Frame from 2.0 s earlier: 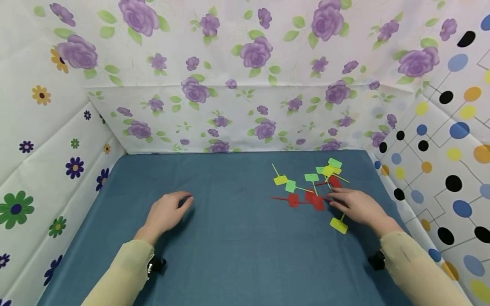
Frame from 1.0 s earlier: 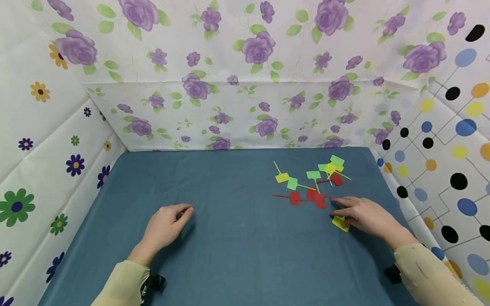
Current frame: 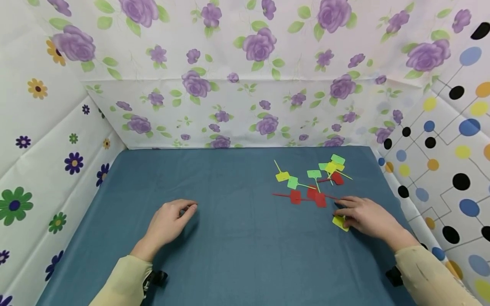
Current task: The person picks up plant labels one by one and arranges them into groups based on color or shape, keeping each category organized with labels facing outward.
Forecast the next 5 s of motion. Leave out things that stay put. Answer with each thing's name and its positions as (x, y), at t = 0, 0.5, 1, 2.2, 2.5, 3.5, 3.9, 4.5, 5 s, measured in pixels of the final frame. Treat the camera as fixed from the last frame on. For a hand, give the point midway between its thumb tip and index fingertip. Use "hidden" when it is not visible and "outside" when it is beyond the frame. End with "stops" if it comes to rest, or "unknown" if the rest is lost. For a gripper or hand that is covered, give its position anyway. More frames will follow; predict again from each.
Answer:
yellow plant label: (341, 222) (341, 222) (342, 222) (344, 222) (338, 222) (281, 196) (241, 187) (193, 182) (175, 187)
left hand: (197, 204) (197, 203) (197, 204) (195, 199) (193, 198) (188, 191) (181, 187) (167, 184) (159, 180)
right hand: (333, 219) (334, 219) (335, 217) (335, 216) (332, 216) (282, 193) (245, 185) (198, 183) (180, 187)

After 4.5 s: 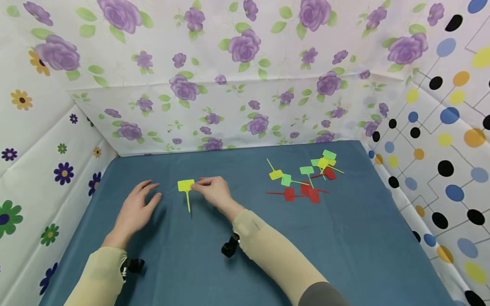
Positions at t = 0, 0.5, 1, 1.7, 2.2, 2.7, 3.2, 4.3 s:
yellow plant label: (186, 185) (168, 191) (159, 198) (167, 203) stops
left hand: (160, 188) (152, 185) (151, 185) (151, 189) (150, 190) (151, 191) (156, 194) (166, 207)
right hand: (191, 186) (173, 190) (164, 198) (173, 203) (170, 204) (171, 203) (174, 202) (236, 194)

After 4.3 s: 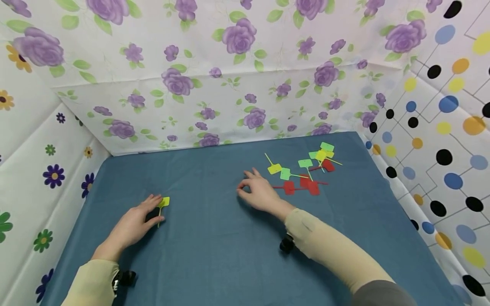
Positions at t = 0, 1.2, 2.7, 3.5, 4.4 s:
right hand: (235, 191) (243, 188) (317, 153) stops

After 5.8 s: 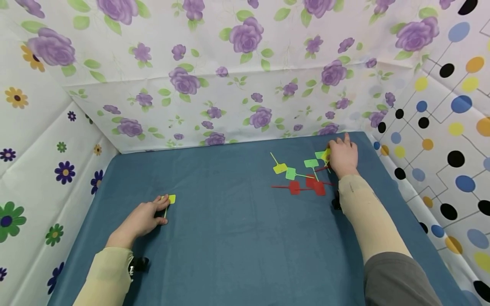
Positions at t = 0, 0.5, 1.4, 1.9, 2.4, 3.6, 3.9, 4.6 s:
yellow plant label: (328, 154) (330, 154) (334, 155) (305, 157) (286, 159) (228, 176) (213, 181) (191, 188)
right hand: (324, 151) (325, 151) (332, 152) (306, 156) (287, 159) (231, 173) (218, 178) (195, 184)

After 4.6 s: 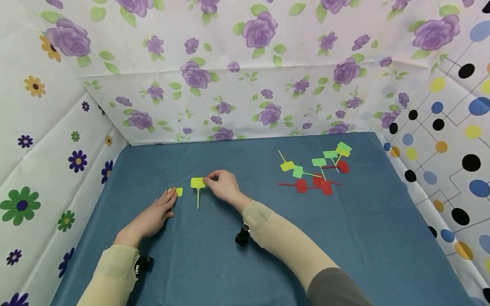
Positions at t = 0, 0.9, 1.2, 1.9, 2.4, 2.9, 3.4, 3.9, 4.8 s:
yellow plant label: (198, 183) (191, 190) stops
right hand: (203, 179) (195, 187) (195, 188) (196, 187) (196, 187) (198, 186) stops

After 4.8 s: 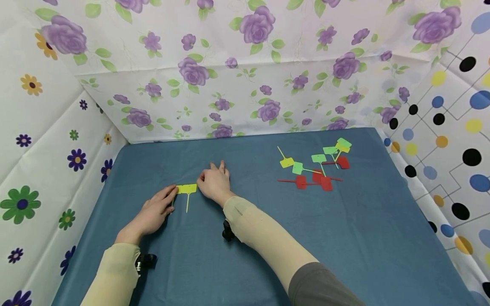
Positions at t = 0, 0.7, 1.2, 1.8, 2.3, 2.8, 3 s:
left hand: (176, 196) (177, 193) (185, 193) (192, 196) (191, 196) unknown
right hand: (200, 182) (201, 181) (207, 173) (219, 168) (224, 169) (243, 169) (253, 168)

